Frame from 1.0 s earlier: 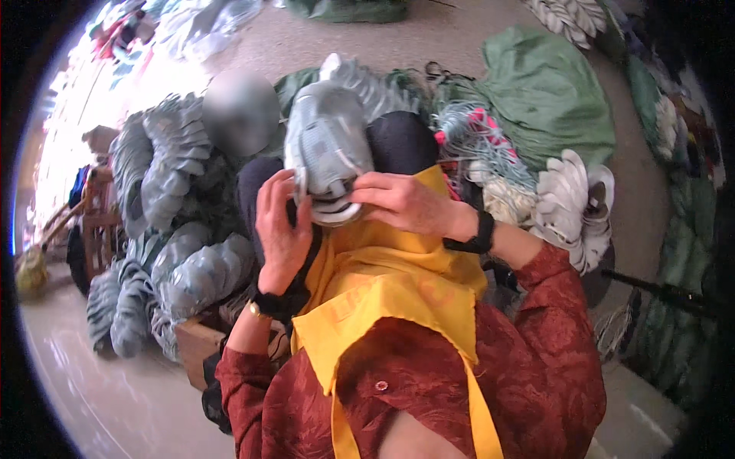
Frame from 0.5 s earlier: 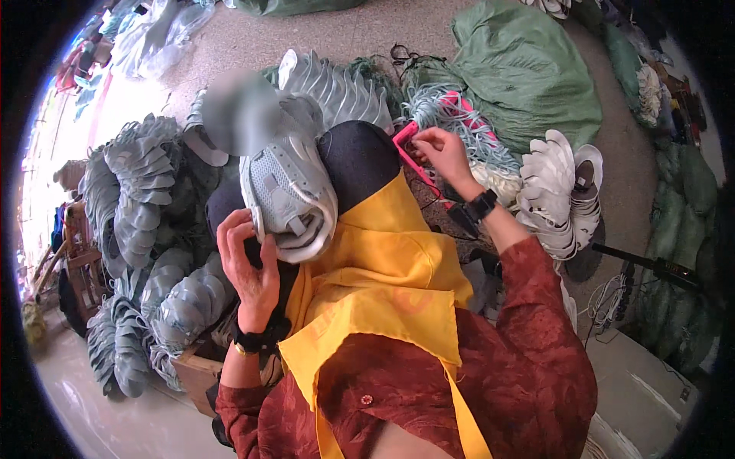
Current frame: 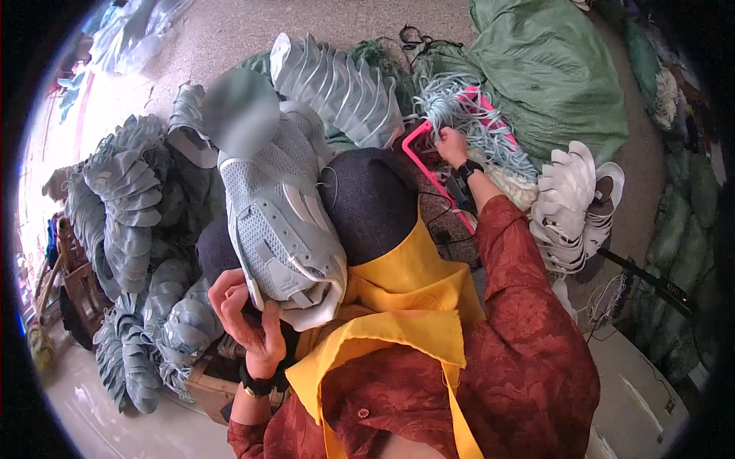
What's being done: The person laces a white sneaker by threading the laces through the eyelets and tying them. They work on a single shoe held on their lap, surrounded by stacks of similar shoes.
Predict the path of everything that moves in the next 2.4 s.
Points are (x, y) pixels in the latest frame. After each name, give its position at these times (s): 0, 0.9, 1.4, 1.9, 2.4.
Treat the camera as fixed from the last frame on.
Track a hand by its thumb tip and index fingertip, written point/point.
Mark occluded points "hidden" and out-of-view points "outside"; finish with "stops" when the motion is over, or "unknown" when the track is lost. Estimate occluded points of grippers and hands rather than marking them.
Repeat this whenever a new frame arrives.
pale blue shoelace: hidden (362, 187) (350, 287) (370, 216) (294, 286)
left hand: (271, 303)/(250, 288) (259, 291)/(251, 285) (288, 322)/(282, 324) (274, 296)/(269, 297) (288, 283)/(266, 285)
right hand: (433, 141)/(438, 133) (379, 200)/(366, 197) (419, 260)/(407, 256) (481, 142)/(476, 134) (314, 274)/(298, 264)

